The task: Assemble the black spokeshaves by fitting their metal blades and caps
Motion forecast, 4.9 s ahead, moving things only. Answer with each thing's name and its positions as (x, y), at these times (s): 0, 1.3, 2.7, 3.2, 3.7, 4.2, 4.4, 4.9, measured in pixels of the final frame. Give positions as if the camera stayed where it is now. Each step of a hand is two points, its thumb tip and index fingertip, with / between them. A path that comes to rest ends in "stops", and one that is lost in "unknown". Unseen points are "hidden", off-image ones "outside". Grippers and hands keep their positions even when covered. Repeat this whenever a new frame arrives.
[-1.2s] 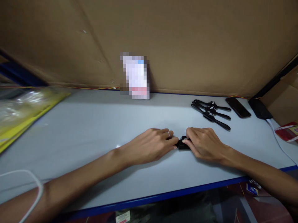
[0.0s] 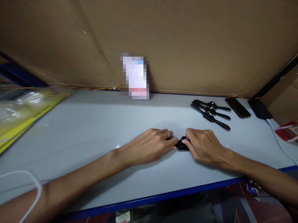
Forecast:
black spokeshave: (183, 144) (181, 143) (192, 119) stops
black spokeshave: (212, 105) (212, 105) (212, 105) (213, 106) (218, 106) (206, 108) (187, 130) (186, 139)
left hand: (174, 145)/(169, 146) (175, 142)/(169, 142) (173, 136)/(176, 129) (173, 136)/(176, 130) (173, 136)/(176, 130) (173, 135)/(177, 126) (173, 136)/(177, 127) (177, 144)/(177, 136)
right hand: (184, 139)/(188, 141) (185, 138)/(187, 140) (215, 115)/(215, 116) (221, 111)/(219, 109) (224, 113)/(225, 114) (213, 117)/(214, 119) (201, 136)/(201, 137) (203, 142)/(201, 145)

